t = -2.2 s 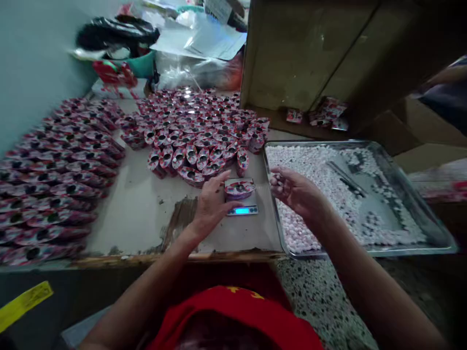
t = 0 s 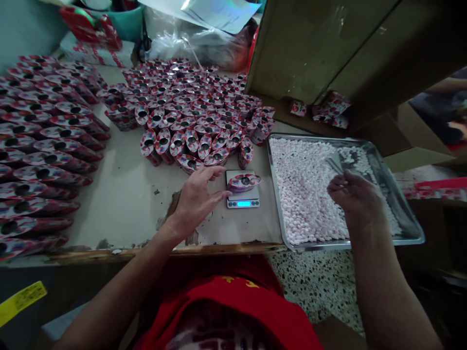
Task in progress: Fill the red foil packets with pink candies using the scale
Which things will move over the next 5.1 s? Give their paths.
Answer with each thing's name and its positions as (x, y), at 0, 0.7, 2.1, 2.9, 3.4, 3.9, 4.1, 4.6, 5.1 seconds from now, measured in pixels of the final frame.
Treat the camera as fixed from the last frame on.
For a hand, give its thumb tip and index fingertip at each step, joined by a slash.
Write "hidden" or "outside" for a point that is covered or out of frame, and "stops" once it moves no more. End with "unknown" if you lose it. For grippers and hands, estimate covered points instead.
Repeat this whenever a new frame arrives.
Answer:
red foil packet: hidden hidden (103, 100) (77, 17) (250, 181) (246, 182) stops
handful of pink candies: hidden hidden hidden hidden hidden (329, 193) (328, 196) (317, 193) (272, 178)
left hand: (228, 192)/(226, 171) (246, 190)/(247, 172) (89, 106)/(95, 99) (77, 38)/(75, 17) (245, 186)/(257, 177) (216, 182)/(218, 174) (218, 174)/(220, 166) (233, 190)/(228, 163) (228, 192)/(223, 168)
right hand: (338, 169)/(350, 175) (299, 170)/(293, 167) unknown

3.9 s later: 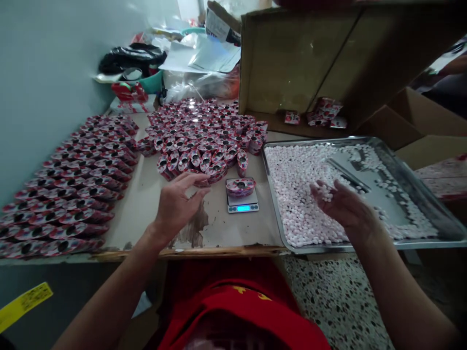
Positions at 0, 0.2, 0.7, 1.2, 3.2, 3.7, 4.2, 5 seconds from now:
red foil packet: (240, 188) (240, 188) (240, 188) (240, 188) (113, 108) hidden hidden hidden
red foil packet: (146, 147) (146, 147) (146, 147) (146, 147) (146, 147) (146, 147) (134, 138) (240, 190)
handful of pink candies: (324, 192) (321, 194) (308, 192) (256, 180) hidden hidden hidden (275, 188)
left hand: (208, 186)/(210, 179) (210, 180)/(211, 173) (228, 194)/(221, 171) (224, 196)/(218, 176) (120, 112)/(119, 101) (135, 131)/(134, 128) (147, 140)/(131, 134) (213, 197)/(211, 184)
right hand: (327, 181)/(325, 184) (316, 186)/(320, 189) (303, 180)/(313, 187) (247, 170)/(246, 176) unknown

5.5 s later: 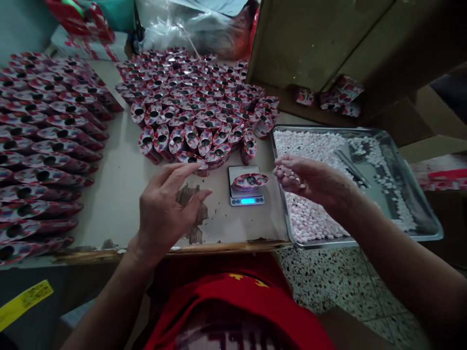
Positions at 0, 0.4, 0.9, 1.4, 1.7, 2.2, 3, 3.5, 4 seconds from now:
red foil packet: (250, 182) (250, 182) (283, 174) (317, 177) (291, 170) (246, 179) stops
handful of pink candies: (286, 175) (273, 164) (287, 174) (296, 181) (301, 185) (297, 176) (261, 165) (275, 163) (288, 161)
left hand: (208, 189)/(205, 166) (231, 193)/(229, 170) (275, 175)/(286, 169) (307, 178)/(317, 178) (293, 175)/(292, 165) (247, 188)/(243, 169) (192, 193)/(186, 177) (198, 193)/(195, 176) (209, 193)/(205, 177)
right hand: (281, 169)/(280, 164) (263, 167)/(265, 169) (324, 169)/(316, 168) (307, 175)/(311, 173) (306, 178)/(305, 170) (298, 169)/(299, 167) (246, 171)/(250, 174) (243, 169)/(247, 176) (281, 153)/(280, 152)

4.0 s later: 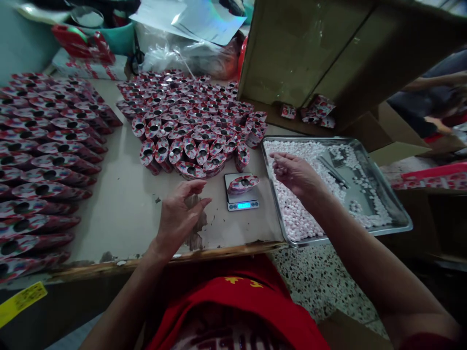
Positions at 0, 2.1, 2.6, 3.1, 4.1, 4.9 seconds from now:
red foil packet: (243, 184) (103, 118) hidden hidden hidden hidden
red foil packet: hidden hidden (121, 84) (119, 49) (241, 186) (241, 186)
left hand: (209, 199)/(205, 184) (108, 105)/(109, 102) (131, 81)/(123, 75) (116, 37)/(112, 47) (188, 203)/(190, 196) (222, 202)/(217, 182)

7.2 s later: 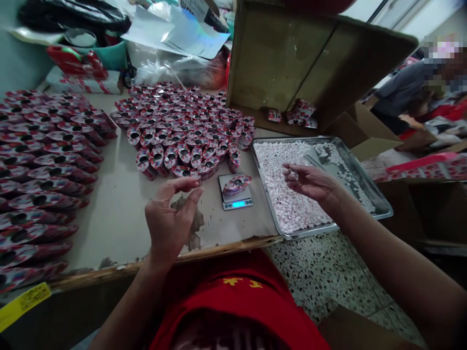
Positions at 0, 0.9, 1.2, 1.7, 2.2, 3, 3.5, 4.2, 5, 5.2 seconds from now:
red foil packet: (237, 186) (257, 177) (272, 176) (241, 184) (242, 182) (241, 185) (282, 174) (238, 185) stops
handful of pink candies: (291, 176) (277, 183) (273, 186) hidden hidden hidden hidden hidden hidden hidden
handful of pink candies: hidden hidden hidden hidden hidden hidden hidden (289, 181) (261, 176) (259, 175)
left hand: (201, 189)/(197, 183) (251, 183)/(260, 177) (260, 177)/(266, 173) (236, 191)/(229, 177) (200, 171)/(189, 162) (238, 190)/(238, 179) (280, 187)/(290, 187) (236, 190)/(227, 173) (191, 190)/(185, 180) (203, 192)/(198, 179)
right hand: (288, 169)/(286, 164) (278, 176)/(273, 177) (272, 178)/(272, 173) (296, 173)/(293, 170) (288, 205)/(284, 196) (286, 186)/(286, 180) (285, 172)/(279, 170) (288, 173)/(286, 170) (253, 170)/(256, 168) (257, 175)/(255, 167)

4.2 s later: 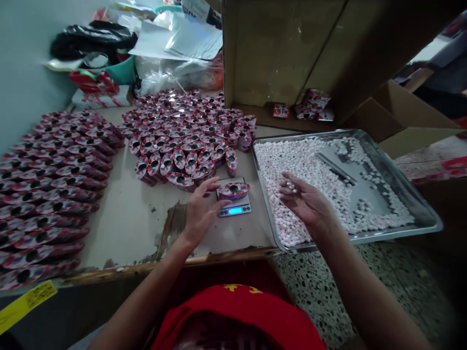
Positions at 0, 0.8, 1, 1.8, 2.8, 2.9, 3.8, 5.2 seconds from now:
handful of pink candies: (290, 188) (249, 184) (248, 183) (238, 184) hidden hidden hidden (262, 172)
left hand: (228, 198)/(219, 179) (176, 200)/(169, 190) (189, 202)/(183, 189) (217, 202)/(213, 185) (213, 201)/(207, 184) (214, 202)/(209, 184) stops
right hand: (287, 178)/(286, 175) (240, 178)/(246, 175) (244, 183)/(245, 174) (229, 185)/(229, 185) (240, 181)/(239, 179) (234, 181)/(239, 179) (235, 184)/(232, 181) (260, 171)/(259, 161)

